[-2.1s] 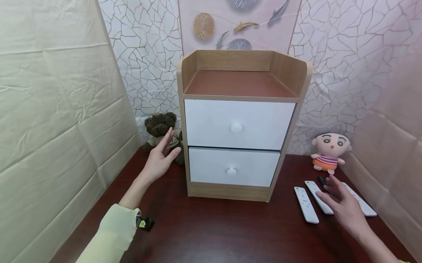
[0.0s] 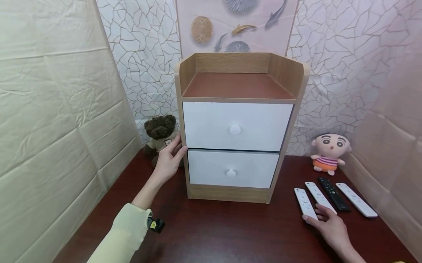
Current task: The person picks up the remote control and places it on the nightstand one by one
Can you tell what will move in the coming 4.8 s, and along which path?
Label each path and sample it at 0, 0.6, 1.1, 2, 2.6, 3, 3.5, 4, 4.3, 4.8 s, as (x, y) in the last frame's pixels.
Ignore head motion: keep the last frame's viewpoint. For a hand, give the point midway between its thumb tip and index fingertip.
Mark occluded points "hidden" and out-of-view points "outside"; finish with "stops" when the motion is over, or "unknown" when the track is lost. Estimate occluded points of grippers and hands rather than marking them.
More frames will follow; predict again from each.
white remote control: (306, 205) (306, 205) (304, 204) (308, 203) (318, 191) (325, 182) (329, 173) (331, 157) (332, 148) (324, 140)
right hand: (313, 209) (312, 212) (314, 213) (319, 212) (330, 202) (337, 194) (340, 184) (343, 173) (344, 164) (339, 159)

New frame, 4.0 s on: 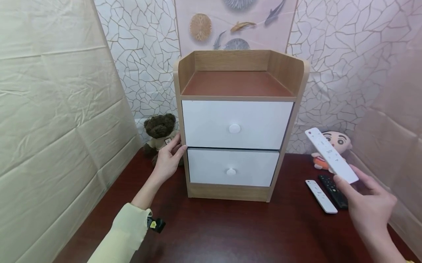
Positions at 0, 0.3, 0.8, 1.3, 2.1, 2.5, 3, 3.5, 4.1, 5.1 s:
white remote control: (332, 155) (333, 146) (325, 139) (303, 126) (264, 105) (251, 92) (233, 84) (222, 77) (212, 79) (217, 82)
right hand: (344, 171) (345, 162) (340, 157) (318, 143) (279, 119) (265, 104) (245, 94) (233, 85) (222, 86) (221, 89)

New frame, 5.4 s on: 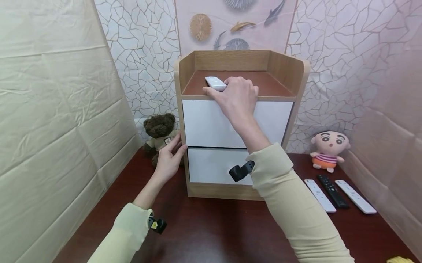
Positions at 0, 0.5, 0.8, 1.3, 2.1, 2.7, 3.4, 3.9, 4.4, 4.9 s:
right hand: (217, 90) (218, 86) (217, 86) (222, 82) (313, 121) (349, 164) (350, 189) (344, 199) (341, 204) (336, 205)

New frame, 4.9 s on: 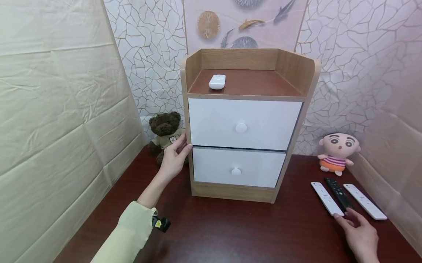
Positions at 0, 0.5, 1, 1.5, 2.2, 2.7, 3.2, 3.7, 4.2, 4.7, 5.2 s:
white remote control: (327, 199) (327, 199) (327, 199) (327, 199) (333, 201) (340, 189) (347, 172) (347, 159) (336, 147) (312, 117) (278, 103)
right hand: (344, 209) (341, 209) (339, 209) (339, 210) (347, 209) (358, 201) (364, 185) (363, 175) (355, 161) (333, 133) (299, 119)

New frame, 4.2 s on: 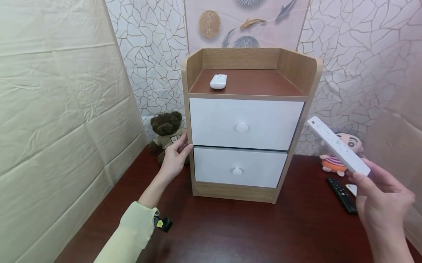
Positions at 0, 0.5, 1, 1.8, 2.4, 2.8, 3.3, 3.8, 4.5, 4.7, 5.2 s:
white remote control: (338, 147) (314, 117) (280, 102) (258, 80) (249, 74) (245, 80) (247, 82) (243, 82) stops
right hand: (358, 162) (335, 133) (300, 118) (270, 89) (258, 83) (254, 85) (249, 87) (248, 85) (249, 84) (255, 87) (313, 113)

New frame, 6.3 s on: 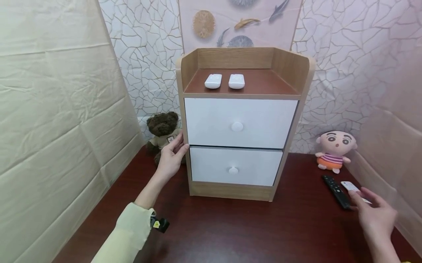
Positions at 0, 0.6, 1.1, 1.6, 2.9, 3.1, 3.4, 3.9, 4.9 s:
black remote control: (338, 192) (338, 192) (334, 192) (335, 192) (337, 195) (336, 194) (337, 189) (343, 176) (339, 146)
right hand: (357, 187) (352, 198) (351, 200) (351, 202) (353, 204) (350, 198) (354, 197) (361, 187) (369, 163)

